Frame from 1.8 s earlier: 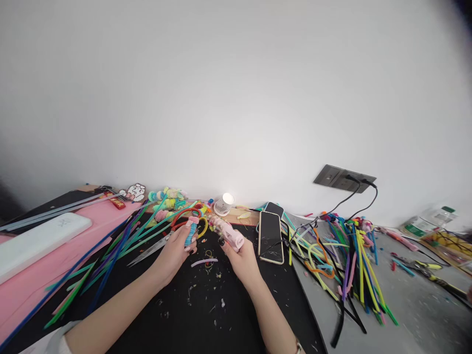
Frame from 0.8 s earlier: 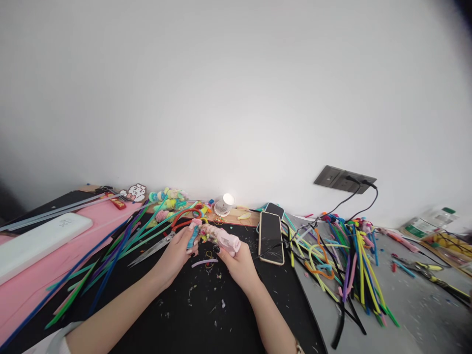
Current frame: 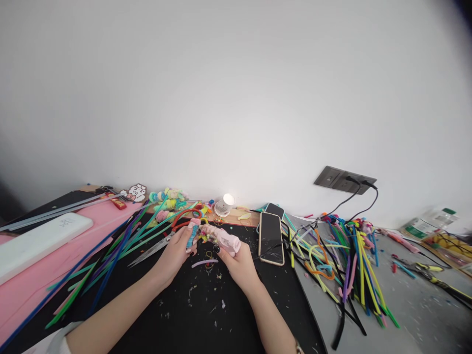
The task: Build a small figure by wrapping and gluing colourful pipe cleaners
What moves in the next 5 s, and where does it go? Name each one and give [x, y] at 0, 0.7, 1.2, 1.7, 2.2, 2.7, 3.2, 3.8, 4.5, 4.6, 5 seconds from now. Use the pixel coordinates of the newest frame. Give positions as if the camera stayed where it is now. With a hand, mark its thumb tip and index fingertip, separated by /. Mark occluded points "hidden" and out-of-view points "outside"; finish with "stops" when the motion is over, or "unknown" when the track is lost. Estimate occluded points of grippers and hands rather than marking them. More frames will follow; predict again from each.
pink and blue pipe cleaner figure: [193, 233] [194, 234] [191, 231] [196, 229] [207, 240] [208, 240] [208, 240] [209, 247] stops
left hand: [197, 223]/[198, 233] [197, 224]/[199, 237] [194, 223]/[196, 232] [199, 227]/[198, 239] [210, 243]/[211, 247] [209, 241]/[209, 246] [210, 241]/[207, 253] [211, 239]/[213, 251] [211, 239]/[209, 253] [211, 239]/[209, 253] [212, 238]/[215, 248]
right hand: [219, 250]/[214, 238] [219, 250]/[213, 238] [222, 247]/[221, 245] [227, 247]/[228, 231] [218, 250]/[222, 249] stops

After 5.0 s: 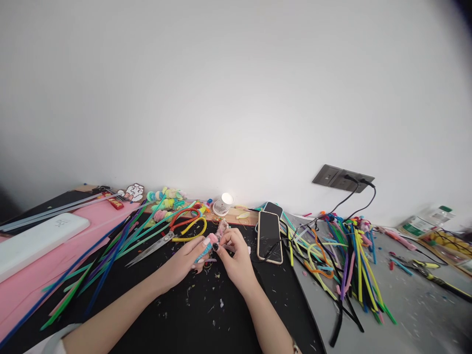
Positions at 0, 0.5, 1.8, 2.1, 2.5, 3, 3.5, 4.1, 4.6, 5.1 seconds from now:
left hand: [210, 238]/[213, 247] [212, 238]/[214, 249] [213, 243]/[208, 251] [212, 244]/[207, 252] stops
right hand: [219, 246]/[221, 247] [219, 247]/[214, 233] [218, 247]/[210, 237] [218, 246]/[211, 235] [217, 247]/[210, 237] stops

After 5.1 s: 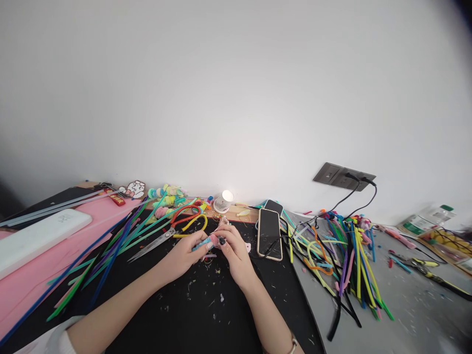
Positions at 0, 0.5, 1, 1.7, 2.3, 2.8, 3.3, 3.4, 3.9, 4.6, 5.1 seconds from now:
pink and blue pipe cleaner figure: [206, 242] [205, 242] [205, 241] [207, 243] [204, 239] [203, 234] [204, 232] [203, 232] [213, 241] [231, 231] [230, 229]
left hand: [214, 241]/[208, 251] [213, 241]/[206, 250] [213, 241]/[206, 251] [213, 238]/[213, 246] [210, 234]/[211, 240] [208, 237]/[210, 228] [205, 227]/[208, 232] [203, 224]/[207, 233] [210, 232]/[213, 250] [180, 220]/[173, 214] [177, 216]/[172, 213]
right hand: [222, 239]/[210, 236] [220, 239]/[209, 235] [219, 239]/[209, 236] [234, 231]/[226, 229] [233, 232]/[228, 232] [232, 232]/[227, 233] [229, 235]/[223, 229] [228, 236]/[223, 227] [212, 244]/[213, 239] [229, 231]/[233, 232] [229, 230]/[233, 231]

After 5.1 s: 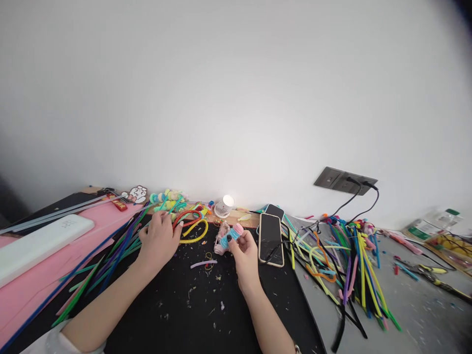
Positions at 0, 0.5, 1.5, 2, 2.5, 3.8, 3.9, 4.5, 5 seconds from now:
pink and blue pipe cleaner figure: [231, 235] [221, 241] [260, 228] [235, 232] [219, 239] [198, 221] [198, 221] [202, 222] [197, 226]
pink hot glue gun: [222, 241] [222, 241] [222, 241] [222, 241] hidden [226, 243] [225, 243] [230, 234] [233, 232]
long teal pipe cleaner: hidden [193, 236] [239, 276] [218, 274] [212, 274] [173, 238] [172, 240] [185, 253] [185, 253]
left hand: [178, 222]/[173, 218] [193, 237]/[207, 239] [175, 221]/[182, 214] [215, 247]/[214, 243] [217, 249]/[216, 244] [196, 230]/[195, 227] [194, 229]/[193, 228] [203, 228]/[203, 227] [206, 233]/[199, 230]
right hand: [229, 236]/[233, 237] [220, 244]/[219, 231] [260, 227]/[257, 230] [236, 233]/[235, 227] [217, 242]/[217, 234] [232, 254]/[231, 234] [232, 255]/[231, 235] [234, 243]/[230, 234] [231, 240]/[227, 232]

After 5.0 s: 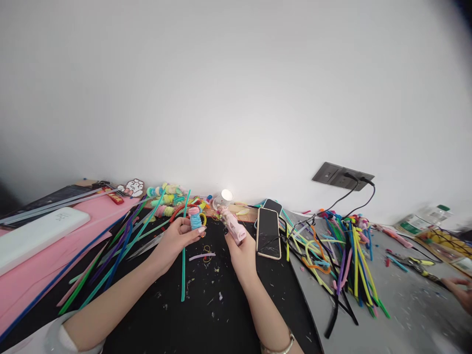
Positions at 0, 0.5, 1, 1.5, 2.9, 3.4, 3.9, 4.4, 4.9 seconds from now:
pink hot glue gun: [232, 224] [232, 228] [229, 231] [227, 232] [225, 233] stops
left hand: [205, 226]/[197, 224] [207, 226]/[201, 230] [197, 218]/[203, 229] [197, 219]/[202, 233] [194, 217]/[198, 229] [196, 216]/[195, 229] [189, 216]/[191, 230] stops
right hand: [229, 233]/[226, 225] [223, 234]/[220, 228] [220, 236]/[217, 245] [218, 239]/[218, 249] [222, 239]/[221, 238] stops

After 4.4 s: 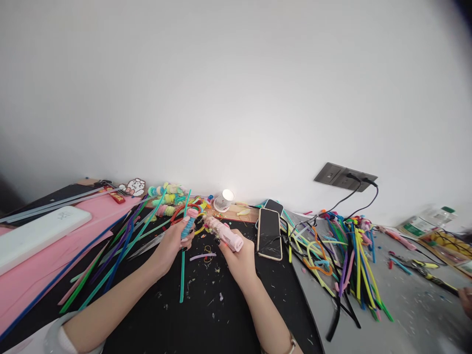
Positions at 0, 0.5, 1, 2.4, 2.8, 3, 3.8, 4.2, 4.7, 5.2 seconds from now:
pink and blue pipe cleaner figure: [190, 224] [190, 226] [190, 224] [193, 225] [193, 225] [192, 225] [191, 225] [181, 220] [171, 216] [179, 217]
long teal pipe cleaner: [184, 246] [184, 246] [184, 246] [184, 246] [184, 246] [184, 246] [184, 246] [184, 246] [184, 245] [193, 226]
left hand: [190, 215]/[194, 231] [193, 216]/[194, 233] [192, 217]/[193, 232] [197, 216]/[196, 231] [195, 217]/[194, 232] [195, 217]/[193, 232] [193, 216]/[197, 232] [182, 212]/[187, 225] [172, 209]/[173, 222] [180, 210]/[182, 224]
right hand: [222, 241]/[221, 240] [222, 242]/[221, 240] [222, 244]/[219, 241] [218, 245]/[218, 245] [218, 245]/[220, 246] [219, 245]/[219, 245] [220, 242]/[220, 243] [233, 242]/[233, 229] [184, 278]/[182, 262] [209, 254]/[202, 249]

